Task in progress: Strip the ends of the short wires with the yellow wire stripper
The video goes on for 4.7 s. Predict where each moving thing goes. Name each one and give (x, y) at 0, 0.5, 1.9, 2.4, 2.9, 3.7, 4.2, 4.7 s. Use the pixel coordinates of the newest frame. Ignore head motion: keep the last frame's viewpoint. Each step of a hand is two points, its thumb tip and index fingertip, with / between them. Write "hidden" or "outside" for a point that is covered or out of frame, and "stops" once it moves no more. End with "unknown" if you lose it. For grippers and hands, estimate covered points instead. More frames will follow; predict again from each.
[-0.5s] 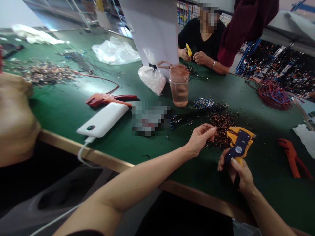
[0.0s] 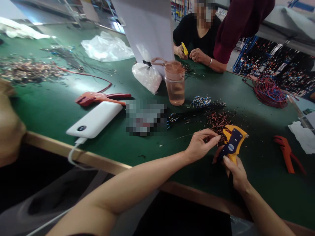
short black wire: (198, 134) (201, 141) (210, 131) (208, 128) (205, 125) (199, 139) (201, 141) (207, 127)
left hand: (221, 137)/(220, 140) (224, 144)/(225, 148) (219, 130)/(214, 133) (217, 127)/(212, 131) (214, 124)/(210, 127) (223, 141)/(223, 143) (225, 145)/(225, 147) (216, 127)/(212, 130)
right hand: (222, 156)/(218, 155) (222, 155)/(218, 161) (223, 163)/(215, 158) (225, 163)/(220, 162) (226, 157)/(221, 151) (223, 155)/(219, 154) (225, 154)/(225, 164) (229, 156)/(221, 152)

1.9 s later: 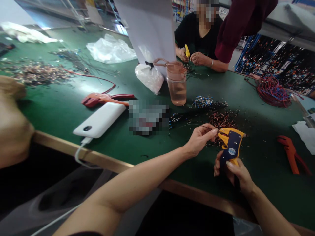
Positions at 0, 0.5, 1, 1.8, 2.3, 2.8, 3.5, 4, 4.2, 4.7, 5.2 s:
yellow and navy wire stripper: (231, 151) (236, 152) (236, 146) (233, 146) (237, 147) (235, 144) (235, 149) (235, 151) (235, 151) (236, 149) (234, 153)
short black wire: (212, 130) (210, 128) (207, 125) (201, 139) (203, 140) (209, 127) (213, 130) stops
left hand: (221, 130)/(216, 133) (219, 127)/(214, 131) (216, 124)/(212, 127) (225, 141)/(225, 143) (227, 145)/(227, 147) (218, 127)/(214, 129) (220, 130)/(216, 133) stops
right hand: (226, 163)/(218, 158) (227, 163)/(222, 162) (228, 157)/(223, 151) (225, 155)/(221, 154) (227, 154)/(228, 165) (231, 156)/(223, 152) (229, 161)/(223, 161) (228, 163)/(222, 160) (228, 162)/(223, 162) (231, 162)/(222, 160) (231, 167)/(219, 162)

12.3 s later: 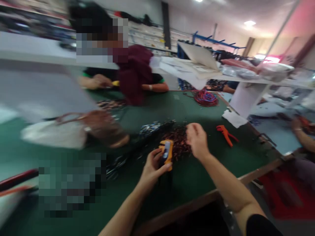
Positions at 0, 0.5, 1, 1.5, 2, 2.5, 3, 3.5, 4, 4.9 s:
yellow and navy wire stripper: (166, 157) (168, 159) (174, 145) (178, 144) (165, 142) (151, 147) (162, 153) (167, 155) (168, 158) (161, 152)
short black wire: hidden (187, 148) hidden hidden hidden (189, 148) (196, 142) stops
left hand: (173, 161)/(163, 151) (173, 169)/(176, 146) (176, 155)/(174, 132) (182, 159)/(182, 142) (167, 154)/(177, 148) (158, 160)/(163, 149) (163, 167)/(170, 156) (168, 172)/(175, 160) (169, 173)/(175, 163) (166, 166)/(173, 160)
right hand: (186, 127)/(186, 130) (187, 145)/(185, 147) (179, 159)/(179, 159) (183, 162)/(184, 158) (190, 148)/(191, 145) (185, 148)/(185, 153) (200, 139)/(196, 142) (196, 141)/(194, 144) (196, 141)/(194, 144) (198, 139)/(196, 144)

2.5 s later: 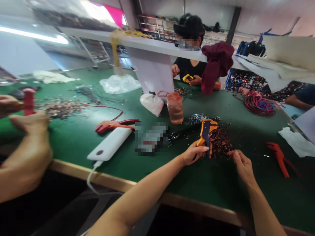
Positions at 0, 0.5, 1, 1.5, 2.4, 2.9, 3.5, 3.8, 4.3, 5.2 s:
yellow and navy wire stripper: (205, 135) (211, 145) (215, 149) (214, 152) (210, 144) (213, 148) stops
short black wire: (235, 153) (252, 150) (247, 150) (248, 151) (249, 151) (246, 157) (244, 161) (244, 161) (244, 161) (244, 165)
left hand: (208, 150)/(212, 142) (211, 159)/(216, 151) (214, 166)/(219, 158) (215, 168)/(219, 160) (214, 159)/(217, 156) (217, 165)/(219, 156) (218, 166)/(220, 158) (219, 164)/(217, 159) (219, 166)/(212, 165) (219, 167)/(219, 161)
right hand: (232, 151)/(228, 155) (259, 150)/(252, 151) (250, 150)/(245, 151) (251, 150)/(244, 152) (253, 149)/(247, 152) (244, 155)/(237, 156) (239, 159)/(233, 158) (239, 160)/(233, 158) (239, 160)/(232, 158) (235, 162)/(231, 160)

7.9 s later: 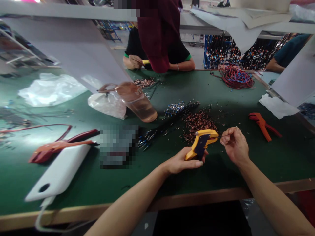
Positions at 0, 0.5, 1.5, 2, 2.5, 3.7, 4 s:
yellow and navy wire stripper: (199, 147) (199, 149) (197, 141) (195, 140) (193, 139) (199, 143) (198, 144)
short black wire: (228, 134) (226, 136) (229, 143) (224, 146) (223, 145) (229, 132) (227, 133)
left hand: (203, 165)/(207, 157) (207, 166)/(202, 165) (203, 158)/(205, 145) (203, 155)/(204, 146) (204, 151)/(201, 151) (201, 162)/(208, 153) (201, 162)/(207, 156)
right hand: (234, 127)/(230, 135) (232, 128)/(228, 136) (219, 141)/(214, 141) (215, 145)/(210, 143) (214, 145)/(210, 144) (233, 127)/(227, 134) (231, 128)/(226, 135)

